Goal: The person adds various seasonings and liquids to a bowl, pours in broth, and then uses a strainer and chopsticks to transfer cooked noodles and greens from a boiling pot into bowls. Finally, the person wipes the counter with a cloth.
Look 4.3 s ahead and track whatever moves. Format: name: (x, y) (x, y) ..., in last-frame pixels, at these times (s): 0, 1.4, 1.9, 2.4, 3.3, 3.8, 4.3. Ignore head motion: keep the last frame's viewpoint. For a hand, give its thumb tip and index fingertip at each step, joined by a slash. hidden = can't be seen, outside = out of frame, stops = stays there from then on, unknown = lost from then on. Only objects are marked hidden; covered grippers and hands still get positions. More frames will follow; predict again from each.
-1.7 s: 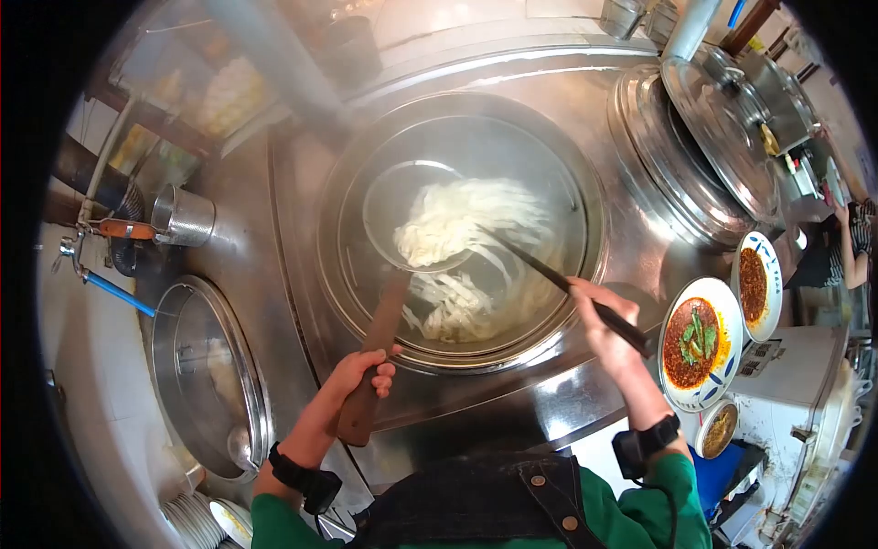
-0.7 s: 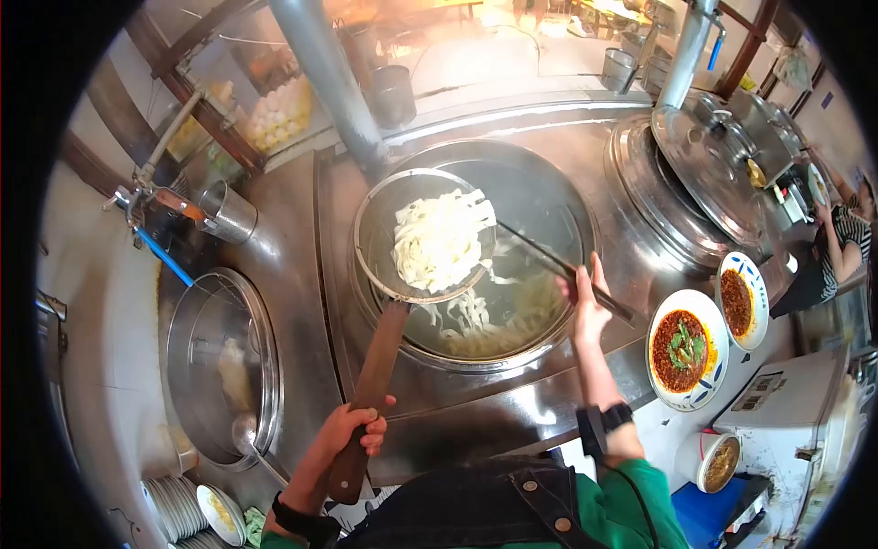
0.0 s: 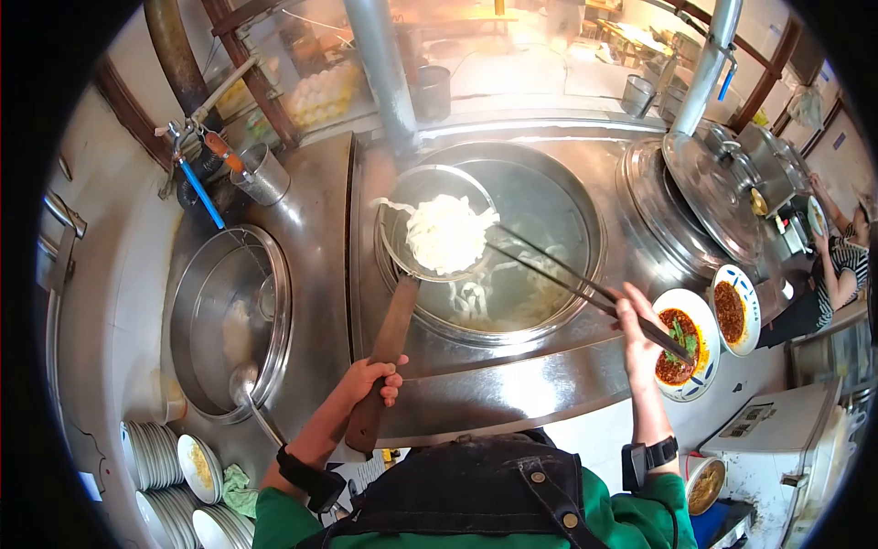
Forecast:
mesh strainer with wooden handle: (432, 239) (712, 265) (715, 294) (719, 301) (450, 202) (486, 279) (508, 213)
pair of long dark chopsticks: (593, 292) (749, 376) (740, 425) (725, 458) (561, 308) (570, 268) (565, 288)
portion of wide white noodles: (447, 233) (696, 260) (692, 309) (679, 343) stops
portion of wide white noodles: (494, 298) (494, 298) (494, 298) (494, 298) (494, 298) (523, 275) (528, 220)
left hand: (392, 370)/(404, 361) (583, 379)/(598, 369) (578, 396)/(589, 386) (552, 386)/(562, 367) (357, 267)/(358, 255) (437, 304)/(431, 313) (444, 281)/(447, 285)
right hand: (619, 301)/(621, 283) (765, 391)/(765, 381) (753, 444)/(754, 435) (738, 478)/(741, 468) (548, 307)/(546, 301) (567, 272)/(564, 267) (557, 283)/(554, 279)

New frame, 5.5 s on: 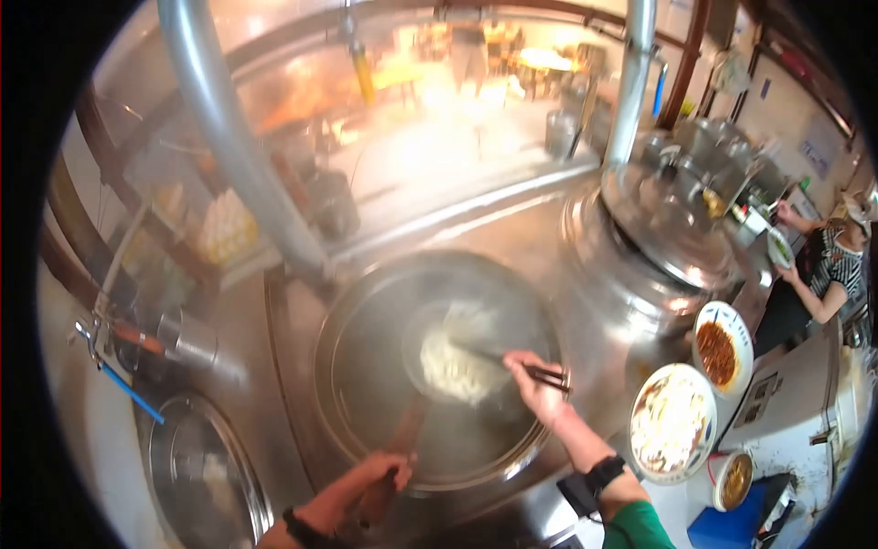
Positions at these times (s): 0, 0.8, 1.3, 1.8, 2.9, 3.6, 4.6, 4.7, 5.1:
mesh strainer with wooden handle: (451, 365) (432, 374) (416, 390) (392, 438) (680, 360) (768, 336) (455, 290) (425, 304) (430, 402)
pair of long dark chopsticks: (516, 365) (502, 387) (564, 414) (518, 366) (744, 413) (785, 425) (654, 453) (592, 402) (538, 407)
portion of wide white noodles: (460, 364) (445, 356) (432, 367) (415, 406) (655, 315) (726, 344) (721, 349) stops
left hand: (406, 460)/(409, 471) (408, 488)/(418, 483) (387, 525)/(400, 513) outside (550, 534)/(559, 516) (676, 442)/(673, 436) (362, 438)/(354, 418) (333, 420)/(327, 403) (393, 467)/(392, 476)
right hand: (510, 364)/(511, 359) (505, 389)/(505, 386) (564, 414)/(560, 401) (573, 375)/(572, 363) (764, 421)/(762, 409) (799, 430)/(799, 423) (663, 454)/(662, 442) (588, 406)/(584, 395) (544, 399)/(540, 391)

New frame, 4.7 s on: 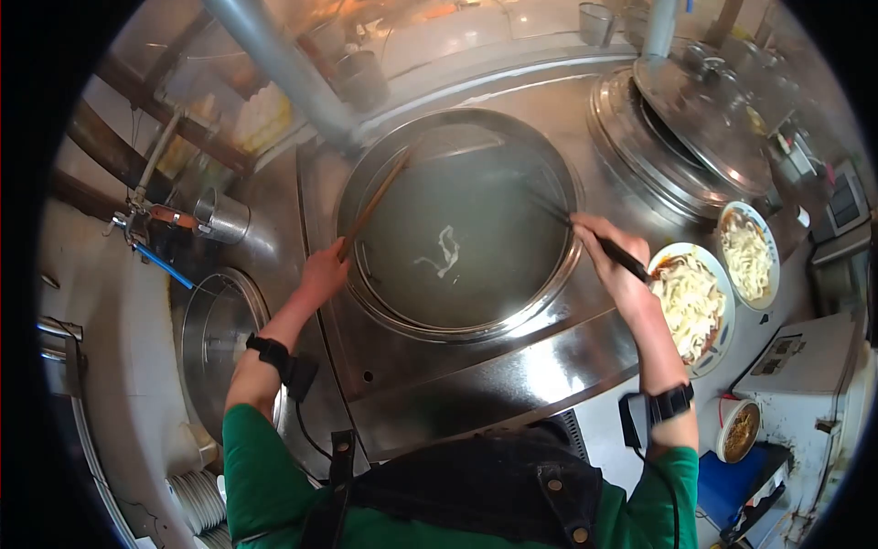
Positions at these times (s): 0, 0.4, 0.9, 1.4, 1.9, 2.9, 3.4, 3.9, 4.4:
mesh strainer with wooden handle: (442, 148) (438, 238) (455, 194) (467, 208) (437, 240) (658, 230) (742, 285) (433, 192) (471, 262)
pair of long dark chopsticks: (590, 232) (541, 243) (607, 245) (597, 293) (552, 280) (759, 383) (771, 409) (738, 367) (689, 319)
left hand: (346, 258)/(343, 244) (396, 302)/(392, 311) (415, 294)/(423, 297) (417, 314)/(430, 317) (409, 332)/(417, 335) (480, 408)/(503, 386) (552, 456)/(555, 425) (377, 335)/(375, 330) (395, 353)/(409, 358)
right hand: (585, 234)/(583, 223) (546, 235)/(545, 228) (645, 251)/(641, 244) (622, 291)/(618, 283) (552, 279)/(554, 269) (778, 439)/(779, 420) (782, 448)/(778, 431) (773, 432)/(766, 416) (745, 380)/(734, 366)

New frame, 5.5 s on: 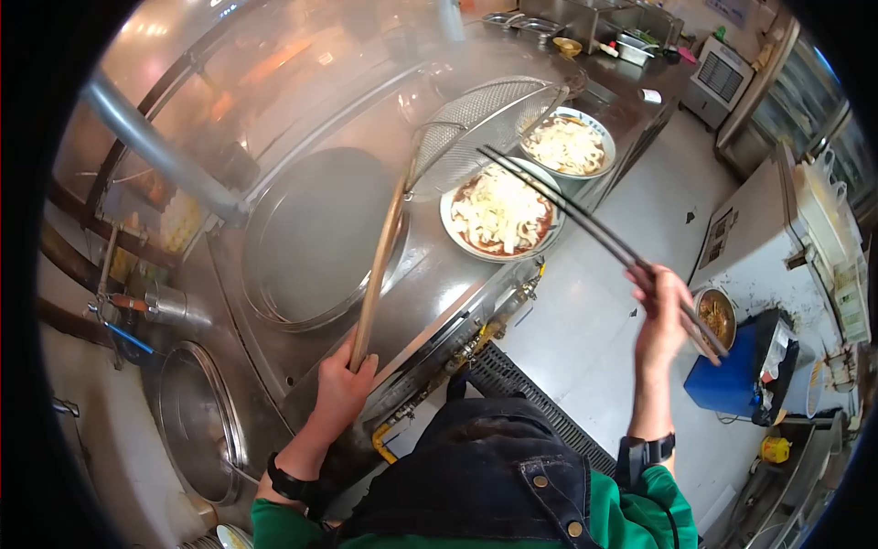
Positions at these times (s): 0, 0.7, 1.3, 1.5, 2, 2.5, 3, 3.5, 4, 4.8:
mesh strainer with wooden handle: (473, 141) (749, 205) (806, 322) (801, 328) (799, 315) (804, 309) (814, 299) (812, 313) (634, 377) (291, 285)
pair of long dark chopsticks: (608, 240) (832, 392) hidden hidden (867, 323) (866, 309) hidden (811, 311) (631, 252) (348, 235)
bunch of leafy greens: hidden hidden (861, 293) (861, 293) (852, 306) (854, 295) (872, 286) (799, 313) (640, 382) (294, 287)
left hand: (373, 362)/(366, 334) (672, 323)/(669, 317) (769, 324)/(766, 319) (768, 314)/(766, 308) (780, 310)/(774, 311) (787, 305)/(782, 308) (795, 319)/(789, 322) (789, 388)/(786, 387) (673, 518)/(665, 503) (373, 410)/(381, 395)
right hand: (659, 275)/(646, 268) (836, 375)/(831, 369) unknown

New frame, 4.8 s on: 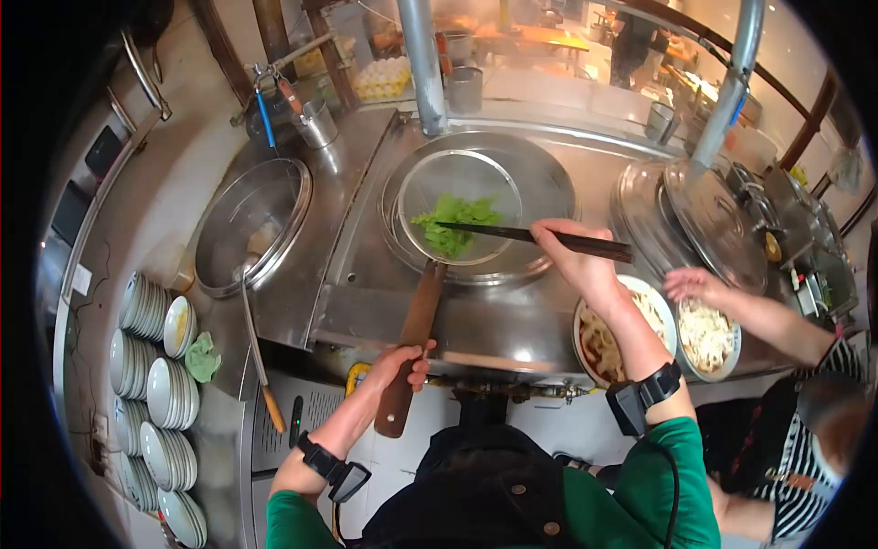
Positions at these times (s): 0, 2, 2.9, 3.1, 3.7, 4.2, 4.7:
mesh strainer with wooden handle: (457, 220) (494, 195) (475, 185) (472, 192) (707, 243) (724, 247) (724, 228)
pair of long dark chopsticks: (539, 237) (523, 228) (552, 236) (552, 252) (765, 347) (770, 393) (761, 369)
bunch of leafy greens: (457, 222) (501, 209) (490, 195) (485, 208) (694, 256) (719, 303) (707, 316)
left hand: (419, 351)/(433, 348) (438, 241)/(439, 252) (392, 264)/(399, 274) (400, 273)/(409, 283) (606, 333)/(607, 336) (651, 322)/(649, 330) (651, 299)/(651, 312)
right hand: (539, 237)/(540, 232) (523, 229)/(528, 229) (566, 247)/(570, 245) (581, 263)/(583, 261) (782, 346)/(776, 347) (787, 400)/(778, 400) (785, 387)/(775, 386)

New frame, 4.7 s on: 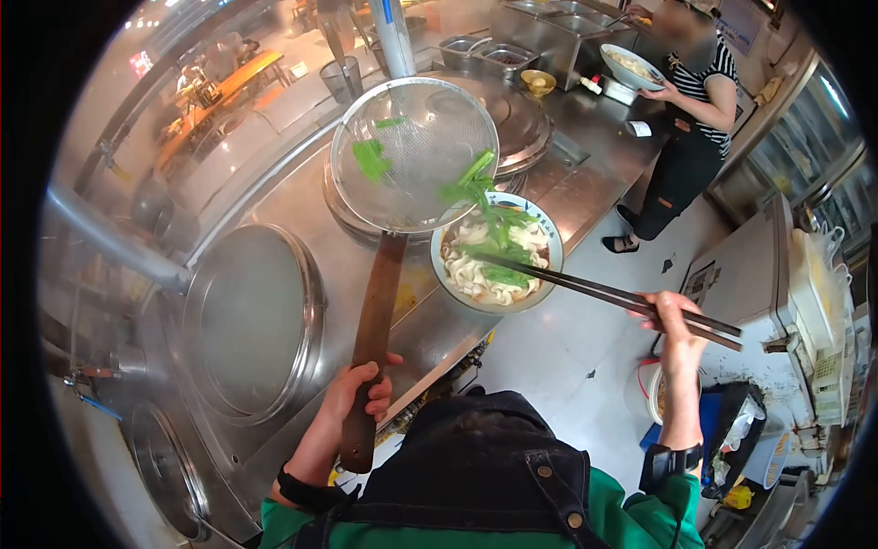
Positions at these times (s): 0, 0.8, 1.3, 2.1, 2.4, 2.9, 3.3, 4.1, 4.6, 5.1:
mesh strainer with wooden handle: (412, 169) (622, 6) (649, 4) (657, 3) outside outside (185, 245) (215, 338) (243, 355) (222, 318)
pair of long dark chopsticks: (610, 294) (721, 81) (683, 33) (683, 47) (686, 47) (633, 70) (524, 132) (336, 293) (335, 289) (310, 296)
left hand: (375, 367)/(397, 363) (600, 70)/(607, 77) (638, 50)/(637, 54) (625, 36)/(618, 43) (623, 35)/(614, 38) (545, 79)/(528, 73) (281, 411)/(254, 408) (217, 409)/(218, 412) (245, 388)/(249, 397) (236, 399)/(243, 402)
right hand: (667, 294)/(651, 295) (757, 102)/(751, 101) (706, 45)/(698, 42) (696, 55)/(690, 53) (701, 57)/(696, 54) (700, 90)/(690, 83) (578, 111)/(564, 116) (350, 290)/(347, 287) (348, 294)/(362, 283) (317, 299)/(333, 287)

